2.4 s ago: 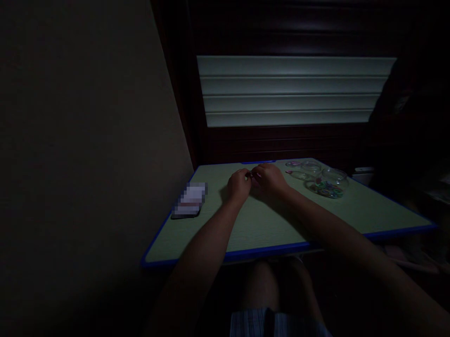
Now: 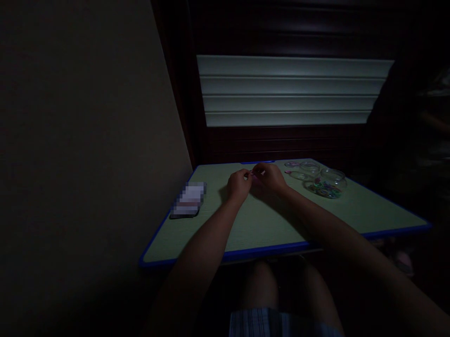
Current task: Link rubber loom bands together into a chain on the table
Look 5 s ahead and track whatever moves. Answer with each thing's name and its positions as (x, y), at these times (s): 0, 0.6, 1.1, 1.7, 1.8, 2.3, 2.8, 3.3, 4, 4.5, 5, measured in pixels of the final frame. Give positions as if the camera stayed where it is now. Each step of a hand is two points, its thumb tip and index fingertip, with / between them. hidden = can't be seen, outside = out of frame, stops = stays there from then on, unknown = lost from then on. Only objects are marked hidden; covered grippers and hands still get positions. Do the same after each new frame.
small pink loom band piece: (252, 174) (270, 162) hidden hidden hidden hidden hidden hidden hidden hidden hidden
right hand: (255, 173)/(253, 172) (274, 161)/(271, 161) (313, 153)/(313, 155) (338, 158)/(337, 157) (338, 158)/(336, 156) (335, 156)/(335, 158) (335, 156)/(334, 158) (311, 153)/(309, 154) (278, 173)/(276, 169) (274, 177)/(276, 177) (273, 176)/(276, 177)

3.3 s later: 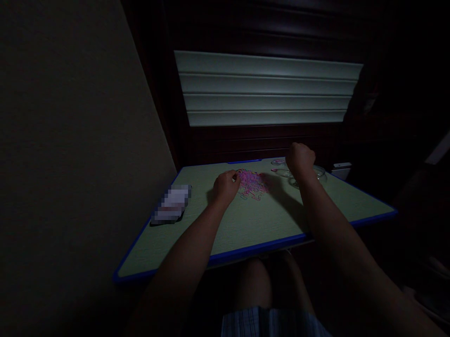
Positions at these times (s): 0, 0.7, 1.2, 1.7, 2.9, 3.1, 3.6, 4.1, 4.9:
right hand: (294, 151)/(293, 151) (265, 171)/(262, 168) (261, 176)/(263, 176) (260, 174)/(263, 175) (242, 168)/(242, 169) (242, 169)/(242, 168) (241, 169)/(241, 170) (242, 170)/(242, 170) (241, 175)/(240, 175)

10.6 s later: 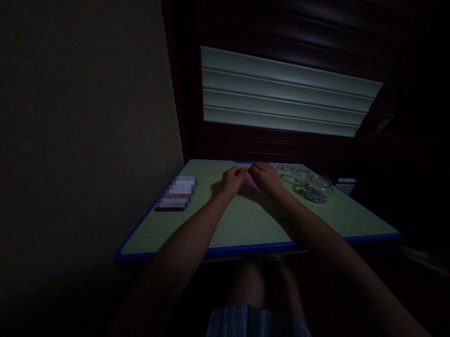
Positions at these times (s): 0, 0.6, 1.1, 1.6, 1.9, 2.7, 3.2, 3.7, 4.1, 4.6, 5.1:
left hand: (245, 168)/(246, 174) (244, 170)/(245, 174) (243, 172)/(245, 174) (245, 175)/(249, 175) (246, 175)/(250, 175) (248, 172)/(248, 174) (245, 172)/(246, 174) (244, 172)/(245, 174) (244, 174)/(246, 174) (244, 172)/(245, 174) (248, 178)/(249, 177)

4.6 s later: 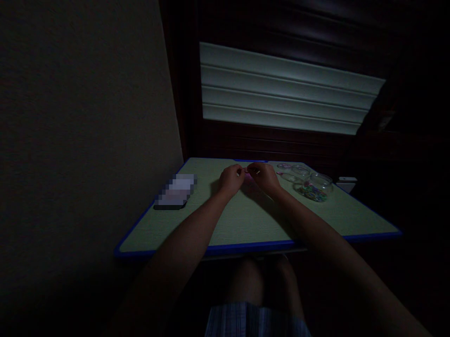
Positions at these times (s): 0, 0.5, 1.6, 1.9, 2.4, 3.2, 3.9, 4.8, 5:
left hand: (244, 171)/(245, 172) (247, 177)/(249, 176) stops
right hand: (249, 170)/(247, 170) (253, 170)/(250, 170) (317, 166)/(319, 164) (321, 168)/(324, 166) (313, 163)/(314, 163) (270, 170)/(267, 170) (264, 177)/(262, 173) (267, 180)/(265, 178) (267, 180)/(265, 179)

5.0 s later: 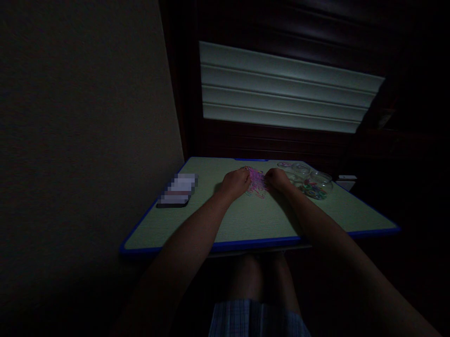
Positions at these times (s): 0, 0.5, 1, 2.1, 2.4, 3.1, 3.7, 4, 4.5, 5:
right hand: (268, 178)/(266, 178) (267, 178)/(266, 178) (268, 177)/(267, 177) (260, 174)/(259, 175) (259, 172)/(259, 172) (257, 168)/(257, 169) (253, 169)/(253, 171) (251, 170)/(252, 172) (253, 169)/(254, 171) (257, 164)/(258, 166)

